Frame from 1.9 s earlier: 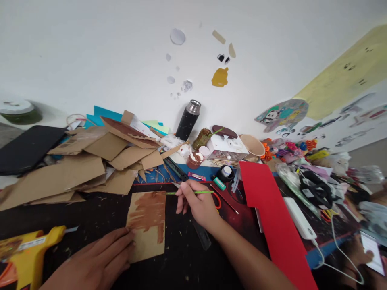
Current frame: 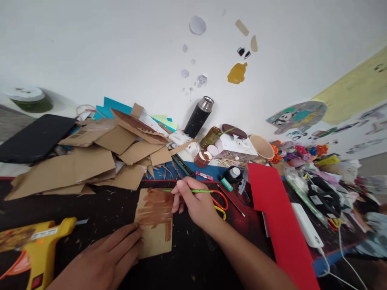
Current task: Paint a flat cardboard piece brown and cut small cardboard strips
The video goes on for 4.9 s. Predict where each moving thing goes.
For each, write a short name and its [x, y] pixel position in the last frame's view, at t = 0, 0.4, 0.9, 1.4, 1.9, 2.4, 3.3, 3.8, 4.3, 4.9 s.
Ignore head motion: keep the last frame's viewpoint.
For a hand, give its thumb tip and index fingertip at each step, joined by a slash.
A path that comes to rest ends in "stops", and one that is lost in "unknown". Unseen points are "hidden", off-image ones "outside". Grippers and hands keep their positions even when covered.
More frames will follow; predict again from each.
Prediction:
green-handled paintbrush: [180, 190] [188, 195] [184, 191] [180, 191] [185, 190] [176, 190] [181, 190] [172, 192] [184, 193] [176, 194]
right hand: [177, 179]/[173, 194] [185, 183]/[180, 197] [180, 179]/[177, 193] [177, 179]/[173, 193] [181, 178]/[178, 192] [170, 178]/[166, 193] [176, 179]/[172, 193] [167, 179]/[163, 195] [178, 181]/[174, 196] [171, 182]/[167, 196]

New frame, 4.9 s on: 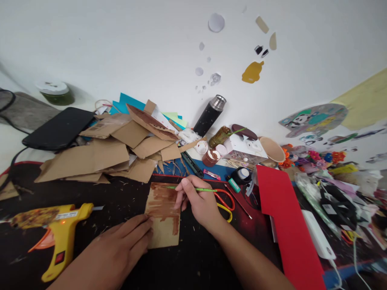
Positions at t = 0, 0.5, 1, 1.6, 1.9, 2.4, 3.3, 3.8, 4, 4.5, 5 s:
green-handled paintbrush: [186, 189] [183, 195] [183, 188] [190, 191] [190, 194] [189, 195] [182, 198] [183, 195] [182, 193] [184, 186] [186, 196]
right hand: [182, 177]/[176, 191] [180, 181]/[175, 198] [180, 176]/[175, 190] [185, 179]/[180, 193] [189, 182]/[182, 197] [187, 182]/[181, 196] [181, 185]/[175, 200] [180, 183]/[175, 198] [181, 181]/[175, 195] [182, 175]/[176, 188] [183, 184]/[178, 199]

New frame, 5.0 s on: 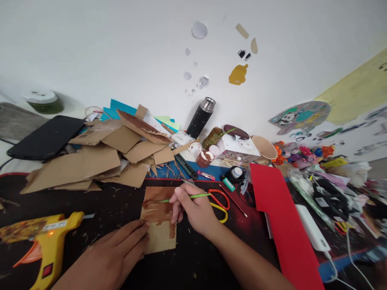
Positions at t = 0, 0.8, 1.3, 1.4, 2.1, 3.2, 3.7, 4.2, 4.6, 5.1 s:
green-handled paintbrush: [178, 198] [176, 195] [175, 194] [175, 191] [179, 185] [189, 200] [183, 200] [183, 199] [179, 201] [191, 203]
left hand: [124, 253]/[153, 242] [123, 253]/[153, 239] [122, 254]/[152, 242] [122, 254]/[152, 242] [122, 256]/[153, 242] [134, 244]/[151, 238] [130, 247]/[151, 243] [129, 248]/[150, 244] [131, 245]/[151, 241] [128, 249]/[149, 242]
right hand: [175, 186]/[171, 202] [174, 182]/[168, 198] [174, 180]/[168, 195] [174, 178]/[168, 193] [179, 173]/[174, 187] [189, 189]/[184, 202] [180, 189]/[176, 203] [180, 188]/[176, 202] [178, 191]/[172, 204] [192, 190]/[185, 204]

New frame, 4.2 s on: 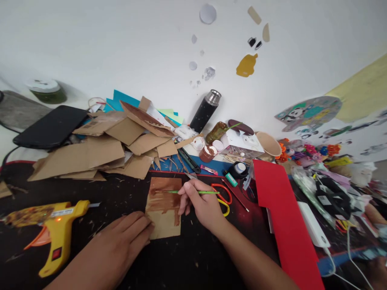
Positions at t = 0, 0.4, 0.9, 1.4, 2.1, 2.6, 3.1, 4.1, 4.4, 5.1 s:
green-handled paintbrush: [186, 192] [182, 193] [195, 196] [194, 197] [189, 195] [181, 194] [180, 198] [181, 195] [181, 201] [180, 192]
left hand: [133, 236]/[154, 234] [136, 234]/[155, 230] [132, 237]/[152, 232] [128, 238]/[148, 232] [125, 241]/[151, 232] [119, 244]/[152, 231] [118, 246]/[152, 233] [120, 251]/[153, 236] stops
right hand: [183, 181]/[179, 195] [182, 184]/[176, 197] [196, 183]/[188, 197] [194, 185]/[185, 198] [189, 182]/[181, 197] [181, 182]/[175, 196] [180, 185]/[174, 200] [180, 183]/[174, 196] [179, 188]/[175, 203] [179, 178]/[173, 193]

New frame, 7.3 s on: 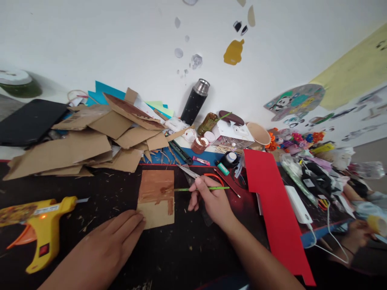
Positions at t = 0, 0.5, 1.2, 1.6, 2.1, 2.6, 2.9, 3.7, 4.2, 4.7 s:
green-handled paintbrush: [195, 189] [174, 193] [181, 195] [197, 194] [198, 197] [194, 195] [202, 197] [200, 189] [204, 195] [201, 200]
left hand: [113, 239]/[146, 225] [116, 237]/[148, 221] [117, 237]/[148, 222] [117, 236]/[147, 222] [119, 234]/[147, 221] [119, 235]/[145, 222] [117, 236]/[143, 222] [118, 236]/[141, 224] [119, 235]/[142, 222] [113, 239]/[145, 224]
right hand: [195, 177]/[190, 191] [172, 181]/[168, 195] [183, 182]/[177, 197] [197, 185]/[192, 196] [201, 188]/[192, 202] [196, 186]/[188, 200] [204, 186]/[196, 200] [205, 179]/[196, 192] [208, 184]/[199, 199] [205, 189]/[196, 204]

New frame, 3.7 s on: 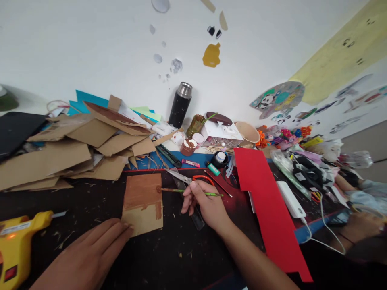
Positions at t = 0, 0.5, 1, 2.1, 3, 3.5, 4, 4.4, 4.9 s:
green-handled paintbrush: [187, 192] [191, 198] [188, 203] [180, 203] [157, 205] [158, 204] [156, 204] [156, 203] [180, 194]
left hand: [103, 251]/[130, 235] [104, 249]/[132, 232] [98, 254]/[134, 234] [103, 256]/[141, 237] [105, 259]/[142, 238] stops
right hand: [190, 181]/[185, 195] [194, 186]/[188, 202] [190, 191]/[184, 208] [178, 191]/[175, 209] [153, 195]/[152, 214] [154, 192]/[154, 211] [151, 193]/[148, 215] [152, 191]/[152, 211] [176, 183]/[174, 198]

